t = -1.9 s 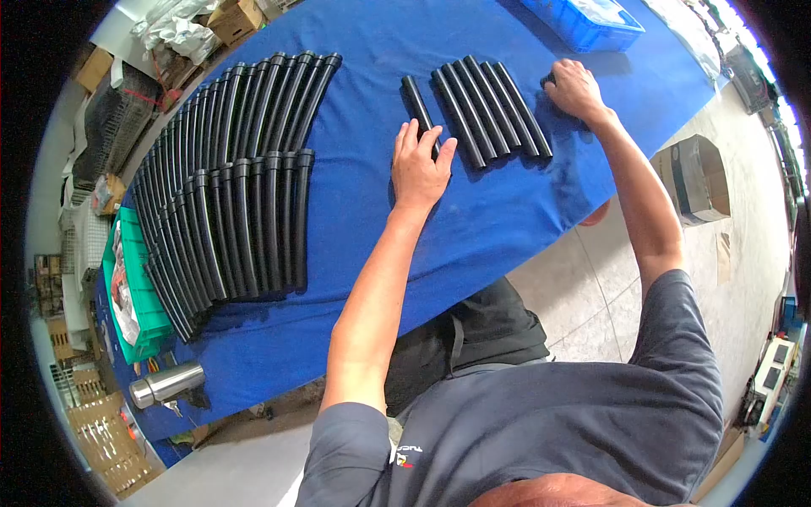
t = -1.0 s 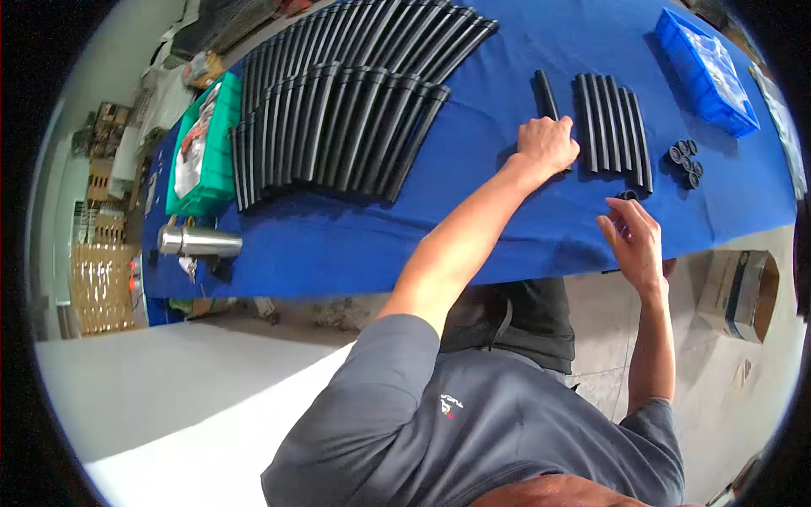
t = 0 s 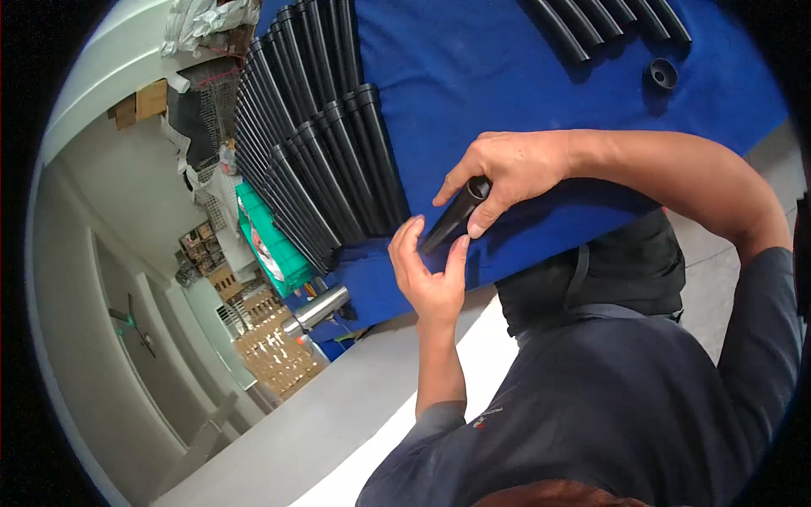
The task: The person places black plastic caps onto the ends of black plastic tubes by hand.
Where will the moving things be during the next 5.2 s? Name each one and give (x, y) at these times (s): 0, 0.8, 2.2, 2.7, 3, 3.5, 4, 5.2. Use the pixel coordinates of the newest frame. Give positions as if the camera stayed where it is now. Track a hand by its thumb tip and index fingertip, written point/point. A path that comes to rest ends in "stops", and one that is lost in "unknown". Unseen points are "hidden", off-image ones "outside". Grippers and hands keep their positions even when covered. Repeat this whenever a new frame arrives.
black plastic tube: (455, 217) (459, 219) (455, 225) (446, 223) (437, 218) (424, 246) (420, 247) (411, 214)
black plastic cap: (661, 75) (661, 75) (661, 75) (661, 75) (661, 75) (655, 77) (649, 80) (455, 152)
left hand: (454, 235)/(421, 219) (469, 234)/(448, 214) (455, 236)/(433, 216) (448, 246)/(419, 226) (468, 237)/(499, 213) (451, 243)/(437, 210) (446, 238)/(431, 212) (424, 204)/(408, 187)
right hand: (479, 227)/(437, 199) (482, 233)/(439, 217) (487, 237)/(436, 229) (477, 228)/(443, 211) (468, 209)/(460, 186) (593, 116)/(607, 69) (648, 99)/(661, 63) (465, 170)/(447, 144)

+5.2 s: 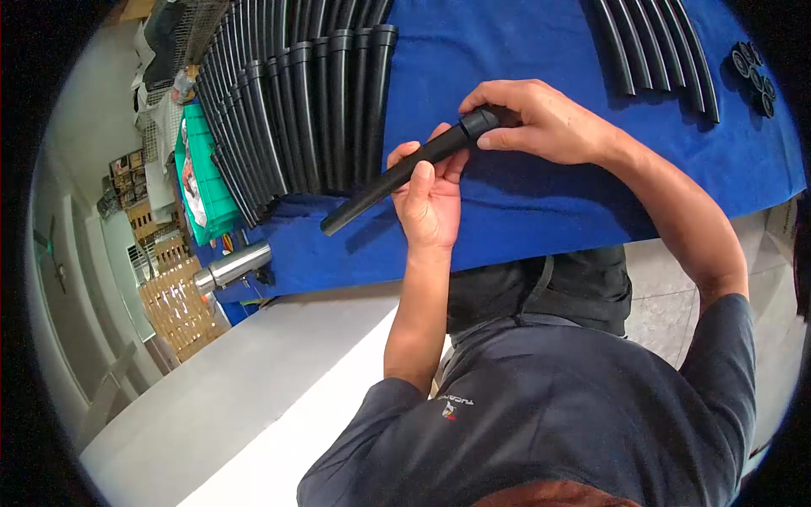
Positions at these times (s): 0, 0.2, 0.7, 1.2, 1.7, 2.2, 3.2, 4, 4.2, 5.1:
black plastic tube: (404, 172) (402, 173) (395, 175) (410, 175) (418, 165) (419, 169) (419, 169) (429, 173) stops
black plastic cap: (480, 122) (481, 123) (476, 135) (500, 130) (498, 127) (500, 130) (498, 123) (493, 133) stops
left hand: (423, 166)/(410, 142) (427, 164)/(414, 142) (426, 161)/(416, 140) (443, 173)/(433, 130) (404, 175)/(404, 153) (411, 178)/(406, 156) (413, 180)/(406, 155) (411, 185)/(412, 158) stops
right hand: (486, 144)/(472, 112) (485, 147)/(467, 115) (480, 151)/(463, 120) (486, 161)/(474, 126) (484, 157)/(478, 122) (480, 158)/(471, 116) (472, 143)/(468, 114) (489, 164)/(482, 136) (488, 164)/(482, 136) (489, 171)/(481, 143)

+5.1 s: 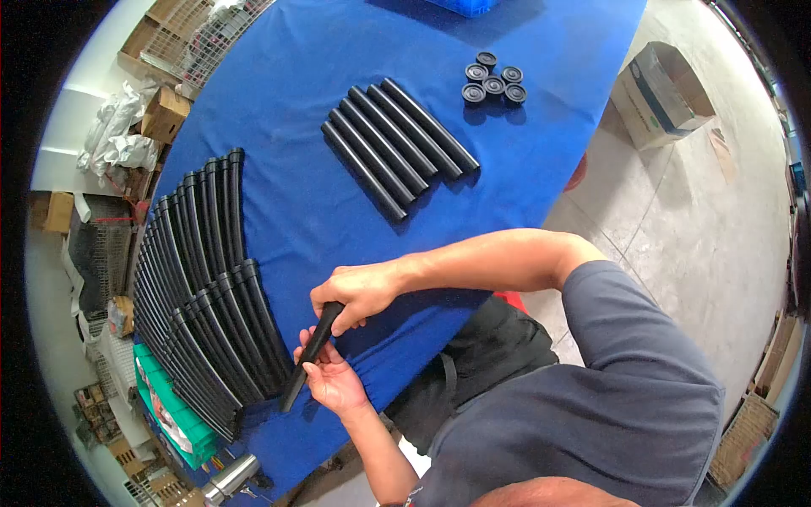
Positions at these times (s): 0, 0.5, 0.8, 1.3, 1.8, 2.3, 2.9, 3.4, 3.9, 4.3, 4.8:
right hand: (342, 337)/(330, 321) (335, 333)/(330, 318) (331, 331)/(314, 314) (331, 334)/(326, 317) stops

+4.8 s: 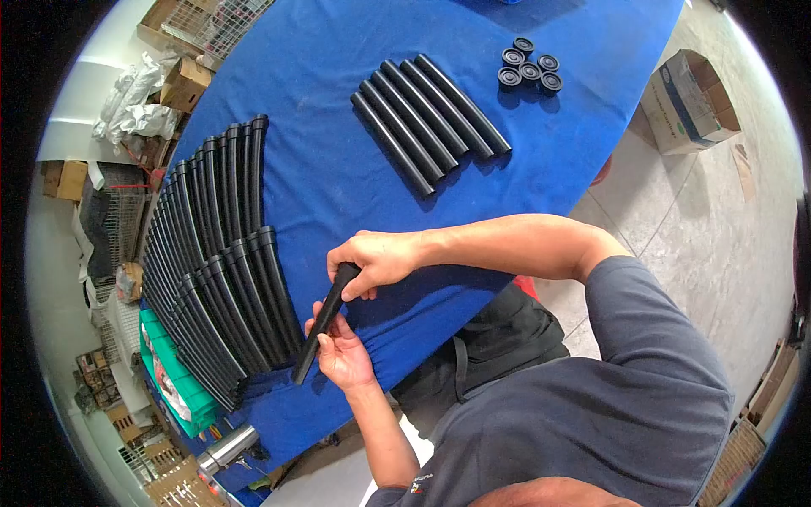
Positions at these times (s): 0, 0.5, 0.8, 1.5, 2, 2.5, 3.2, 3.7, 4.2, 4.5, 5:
black plastic tube: (322, 321) (322, 319) (321, 321) (322, 324) (321, 320) (326, 318) (325, 320) (323, 319) (323, 313) (337, 327) (356, 314)
black plastic cap: (347, 271) (347, 269) (346, 269) (351, 260) (349, 264) (348, 264) (350, 266) (346, 263) (347, 243) (346, 240) (352, 261)
left hand: (318, 338)/(311, 321) (316, 339)/(311, 320) (316, 343)/(310, 322) (320, 336)/(311, 319) (320, 338)/(310, 318) (319, 336)/(310, 317) (319, 338)/(313, 319) (317, 338)/(311, 318) (309, 357)/(307, 325) (308, 406)/(330, 349) (373, 332)/(345, 308)
right hand: (347, 299)/(343, 285) (345, 302)/(339, 284) (349, 298)/(338, 284) (338, 289)/(344, 276) (341, 295)/(344, 283) (343, 295)/(341, 280) (344, 297)/(348, 281) (340, 293)/(340, 277) (336, 273)/(336, 262) (344, 272)/(339, 258) (352, 294)/(336, 274)

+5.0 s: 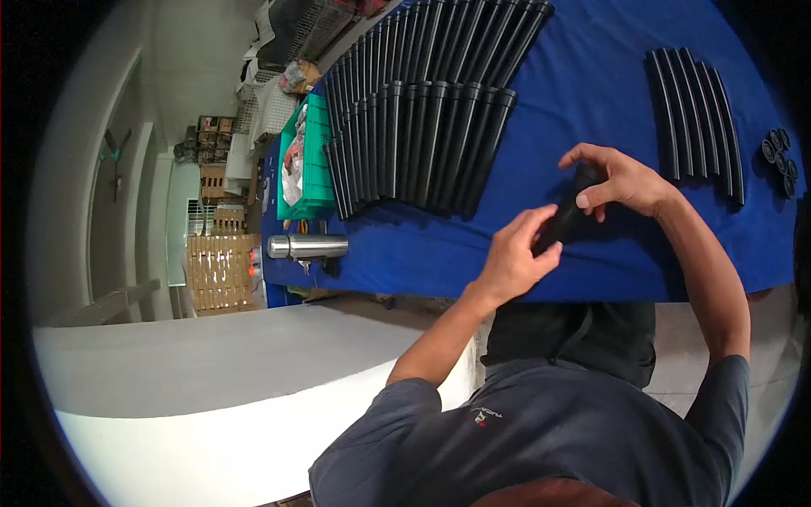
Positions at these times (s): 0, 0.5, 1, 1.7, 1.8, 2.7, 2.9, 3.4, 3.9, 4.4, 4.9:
black plastic tube: (561, 218) (411, 145) (400, 142) stops
black plastic cap: (589, 175) (416, 87) (405, 89) stops
black plastic cap: (768, 151) (768, 151) (768, 151) (768, 151) (768, 151) (768, 151) (764, 146) (586, 106) (594, 110) stops
black plastic tube: (669, 113) (669, 113) (669, 113) (669, 113) (669, 113) (669, 113) (669, 113) (669, 113) (669, 113) (654, 109) (651, 115)
left hand: (558, 245)/(554, 206) (419, 139)/(403, 121) (409, 134)/(393, 118) (411, 122)/(392, 107) (442, 114)/(426, 99) (568, 128)/(562, 118) (567, 129)/(561, 118) (550, 124)/(545, 114) stops
right hand: (579, 200)/(568, 174) (575, 187)/(564, 168) (574, 188)/(563, 172) (577, 191)/(565, 181) (577, 193)/(570, 190) (763, 166)/(763, 130) (763, 156)/(760, 128) (593, 122)/(595, 109) (611, 139)/(611, 90) (640, 188)/(647, 159) (638, 188)/(641, 167)

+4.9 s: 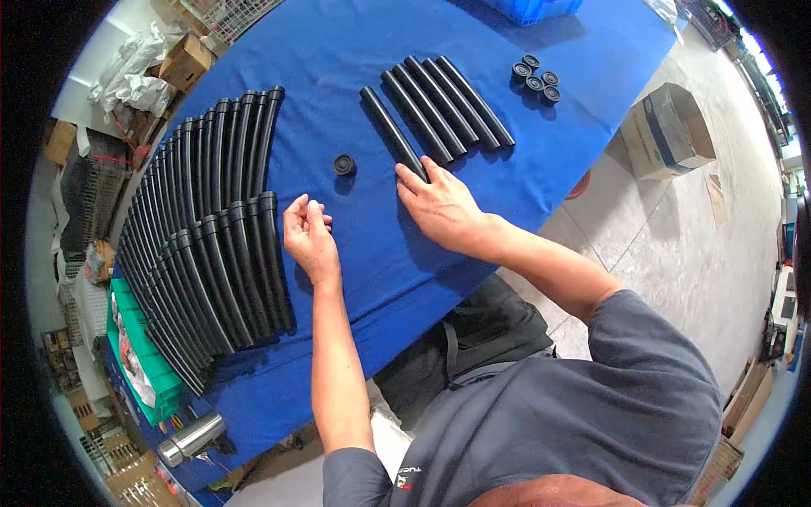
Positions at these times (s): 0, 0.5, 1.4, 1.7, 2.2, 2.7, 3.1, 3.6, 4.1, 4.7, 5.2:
black plastic tube: (395, 136) (452, 219) (345, 295) (357, 301) (350, 297) (341, 297) (347, 303) (353, 290) (353, 303) (353, 302) (360, 304)
left hand: (313, 202)/(309, 194) (309, 204)/(305, 197) (346, 319)/(328, 310) (351, 322)/(341, 313) (357, 321)/(335, 305) (361, 316)/(336, 293) (325, 324)/(329, 306) (355, 300)/(335, 294) (358, 321)/(337, 299) (357, 324)/(344, 309) (362, 332)/(342, 317)
right hand: (414, 204)/(406, 185) (478, 272)/(466, 259) (379, 272)/(338, 268) (393, 282)/(356, 288) (390, 278)/(349, 283) (391, 278)/(340, 268) (396, 291)/(349, 286) (385, 278)/(347, 280) (385, 278)/(349, 281) (380, 275)/(347, 276) (396, 286)/(369, 283)

